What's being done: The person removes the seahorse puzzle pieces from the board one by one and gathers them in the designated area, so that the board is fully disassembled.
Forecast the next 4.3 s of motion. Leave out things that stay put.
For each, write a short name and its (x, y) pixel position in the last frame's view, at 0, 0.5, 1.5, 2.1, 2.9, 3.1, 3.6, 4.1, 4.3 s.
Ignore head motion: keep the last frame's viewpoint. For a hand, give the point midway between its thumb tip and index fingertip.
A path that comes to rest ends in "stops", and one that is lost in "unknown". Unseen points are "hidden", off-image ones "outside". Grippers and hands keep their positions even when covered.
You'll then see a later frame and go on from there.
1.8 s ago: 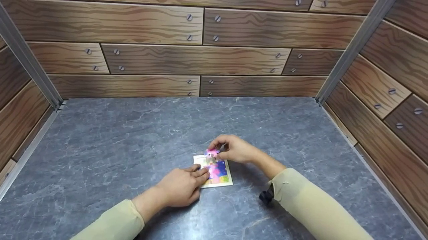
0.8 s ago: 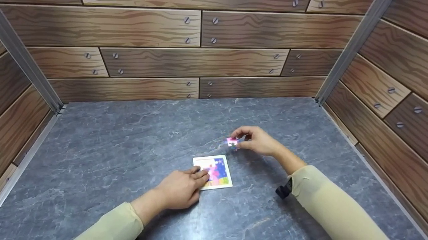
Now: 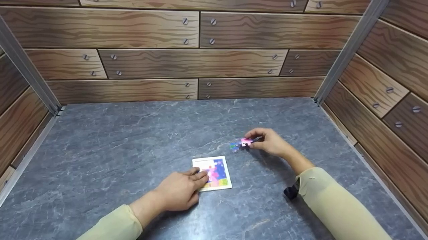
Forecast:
right hand: (253, 145) (254, 147) (254, 147) (254, 147) (254, 146) (254, 144) (242, 145) (231, 152) (227, 156)

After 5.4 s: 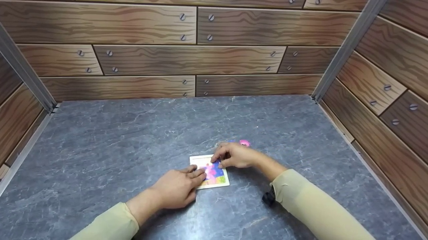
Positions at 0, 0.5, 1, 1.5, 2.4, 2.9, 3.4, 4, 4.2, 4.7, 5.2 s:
left hand: (209, 183) (210, 184) (214, 184) (214, 184) (214, 184) (214, 184) (219, 186) stops

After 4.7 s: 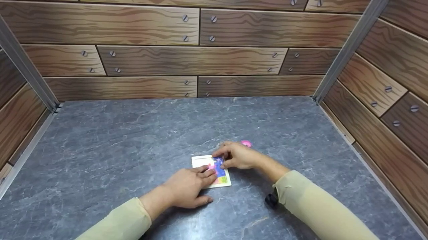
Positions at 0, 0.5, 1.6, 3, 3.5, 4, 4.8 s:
blue dotted corner puzzle piece: (219, 161) (219, 161) (228, 149) (256, 138) (259, 141) stops
right hand: (223, 164) (223, 163) (234, 149) (262, 139) (266, 143) stops

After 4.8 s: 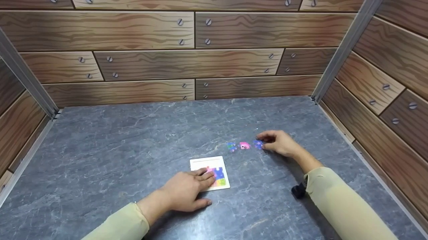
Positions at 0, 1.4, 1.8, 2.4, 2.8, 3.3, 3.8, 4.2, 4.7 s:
left hand: (220, 190) (211, 190) (207, 192) stops
right hand: (264, 145) (244, 146) (228, 154) (210, 167) (209, 171) stops

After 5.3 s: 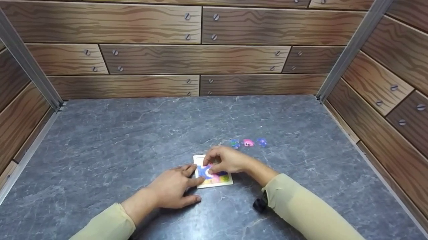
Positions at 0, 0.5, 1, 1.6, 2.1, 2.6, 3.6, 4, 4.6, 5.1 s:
blue and white edge puzzle piece: (205, 171) (204, 171) (204, 171) (204, 170) (203, 170) (203, 169) (207, 160) (216, 155) (229, 151) (238, 150)
right hand: (213, 171) (213, 170) (214, 171) (212, 171) (212, 171) (212, 171) (215, 163) (224, 158) (237, 154) (245, 154)

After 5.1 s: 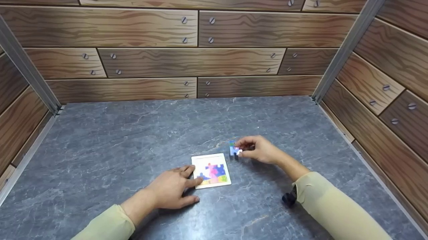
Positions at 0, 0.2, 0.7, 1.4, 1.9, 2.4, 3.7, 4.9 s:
right hand: (243, 155) (244, 156) (244, 158) (244, 159) (244, 160) (243, 160) (240, 155) (217, 167)

